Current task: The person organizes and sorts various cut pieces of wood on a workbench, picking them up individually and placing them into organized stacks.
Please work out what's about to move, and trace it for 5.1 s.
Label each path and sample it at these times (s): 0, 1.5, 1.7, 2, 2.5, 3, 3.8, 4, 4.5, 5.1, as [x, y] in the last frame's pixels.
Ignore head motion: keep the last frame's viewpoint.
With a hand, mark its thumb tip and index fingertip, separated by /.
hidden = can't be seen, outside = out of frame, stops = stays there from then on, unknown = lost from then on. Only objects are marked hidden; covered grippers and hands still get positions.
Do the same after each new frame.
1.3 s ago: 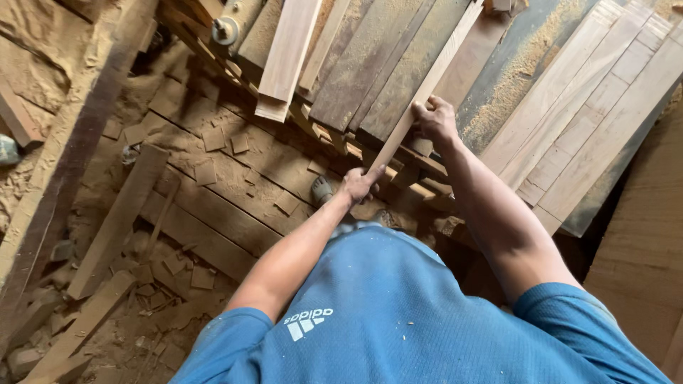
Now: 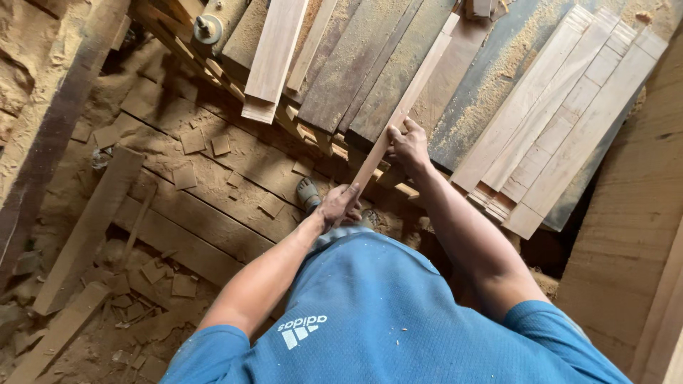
pale wooden plank with tenon ends: [406, 105] [408, 96] [410, 96] [411, 92] [350, 142] [319, 52] [311, 50] stops
pale wooden plank with tenon ends: [522, 98] [522, 98] [522, 98] [522, 98] [522, 98] [522, 98] [479, 147] [448, 160] [400, 118] [401, 103]
left hand: [355, 183]/[359, 197] [367, 172]/[360, 191] [369, 168]/[360, 188] [369, 163]/[366, 184] [305, 242]/[300, 233] [308, 97]/[285, 82] [401, 218]/[396, 209] [355, 236]/[350, 224] [355, 205]/[350, 212] [353, 186]/[351, 200]
right hand: [390, 128]/[394, 118] [397, 113]/[399, 104] [400, 108]/[400, 104] [401, 105]/[407, 98] [352, 189]/[354, 166] [433, 186]/[432, 180] [460, 184]/[459, 179] [417, 177]/[413, 179] [387, 143]/[388, 140] [388, 123]/[388, 125]

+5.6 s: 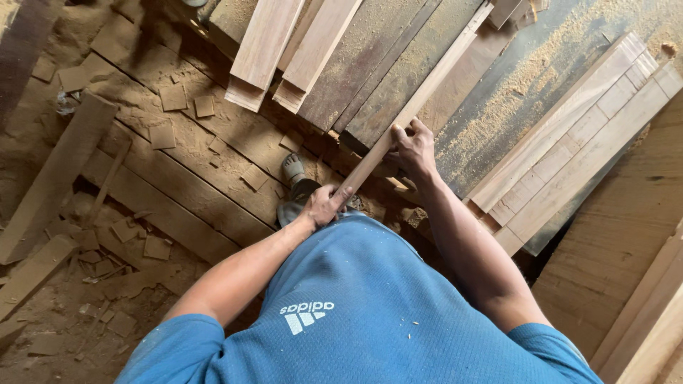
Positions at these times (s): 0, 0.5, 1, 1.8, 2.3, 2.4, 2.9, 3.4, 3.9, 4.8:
pale wooden plank with tenon ends: [414, 106] [414, 101] [426, 88] [268, 277] [407, 152] [401, 144] [395, 122] [398, 115] [397, 114] [403, 113]
left hand: [350, 188]/[342, 201] [353, 183]/[345, 198] [359, 178]/[351, 191] [254, 270]/[283, 255] [339, 231]/[326, 223] [338, 219]/[328, 226] [340, 196]/[331, 214] [339, 194]/[333, 209] [343, 192]/[333, 207] [352, 183]/[340, 196]
right hand: [396, 126]/[395, 128] [399, 120]/[398, 121] [402, 113]/[405, 116] [326, 198]/[332, 204] [420, 149]/[397, 149] [410, 142]/[401, 141] [378, 136]/[384, 124] [380, 134]/[386, 121] [382, 131]/[384, 128] [390, 121]/[393, 117]

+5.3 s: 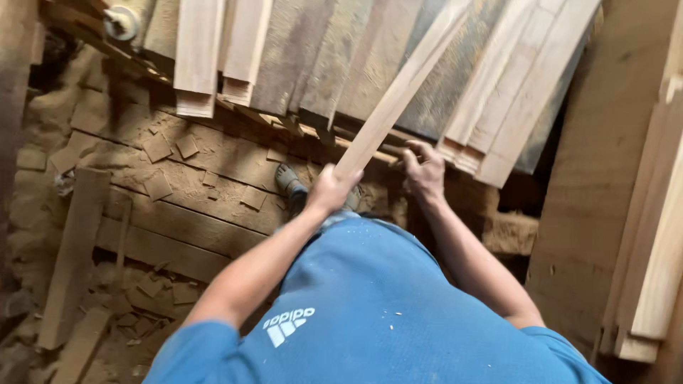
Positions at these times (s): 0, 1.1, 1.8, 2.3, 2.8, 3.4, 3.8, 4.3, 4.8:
pale wooden plank with tenon ends: [401, 92] outside stops
pale wooden plank with tenon ends: [489, 66] [421, 113] [351, 67] [350, 56] [354, 48] [353, 42] [357, 45] [357, 39] [312, 145]
left hand: [360, 174]/[343, 177] [339, 216]/[328, 197] [322, 160]/[321, 172] [329, 145]/[328, 165] [332, 143]/[330, 164] [331, 139]/[328, 160] [333, 138]/[330, 159] [335, 128]/[329, 158] [290, 203]/[300, 220]
right hand: [406, 151]/[405, 142] [392, 124]/[386, 126] [343, 91]/[342, 89] [344, 79]/[342, 76] [347, 74]/[344, 70] [347, 71]/[346, 70] [349, 70]/[349, 69] [351, 60]/[351, 64] [316, 128]/[315, 115]

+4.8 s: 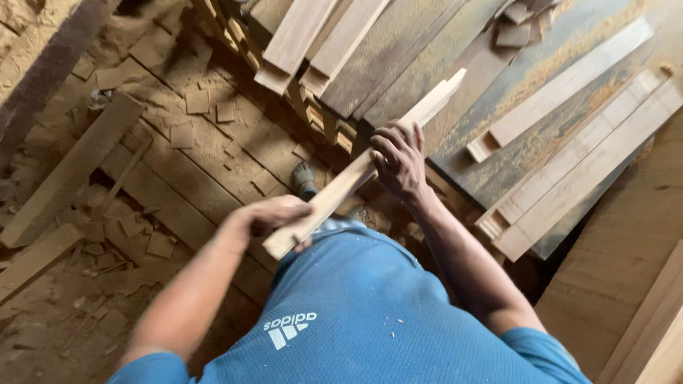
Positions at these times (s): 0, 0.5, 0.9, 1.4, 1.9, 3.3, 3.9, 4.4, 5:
pale wooden plank with tenon ends: [365, 165] [434, 122] [412, 116] [418, 107] [421, 103] [426, 98] [479, 116] [517, 79] [517, 79]
pale wooden plank with pencil marks: [590, 169] [590, 169] [590, 169] [590, 169] [590, 169] [590, 169] [590, 169] [575, 205] [442, 188]
left hand: [317, 208]/[318, 227] [351, 225]/[339, 203] [355, 188]/[345, 203] [363, 173]/[354, 191] [364, 172]/[351, 190] [366, 171]/[352, 186] [438, 187]/[425, 154] [443, 243]/[434, 233] [371, 212]/[355, 227]
right hand: [374, 152]/[378, 141] [426, 127]/[404, 132] [400, 133]/[404, 124] [401, 119]/[402, 116] [404, 117]/[405, 121] [409, 116]/[417, 105] [512, 207]/[533, 207] [547, 254]/[517, 254] [433, 204]/[428, 194]

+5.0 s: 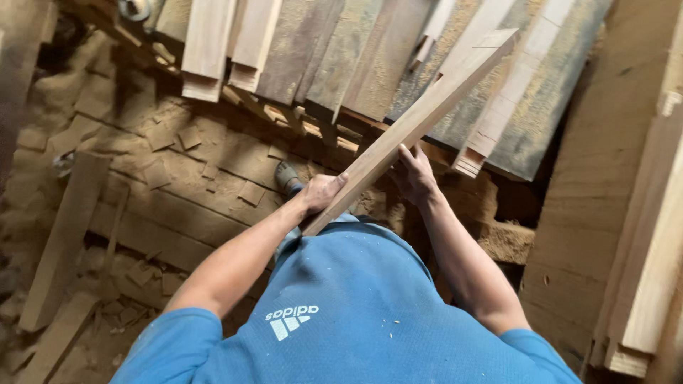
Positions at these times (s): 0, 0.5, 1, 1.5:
pale wooden plank with pencil marks: [411, 128] [374, 80] [368, 51] [369, 48]
left hand: [347, 174]/[339, 194] [330, 183]/[327, 177] [328, 147]/[330, 159] [329, 145]/[328, 159]
right hand: [402, 145]/[396, 137] [359, 101]/[361, 109] [355, 66]/[354, 71] [358, 66]/[357, 68]

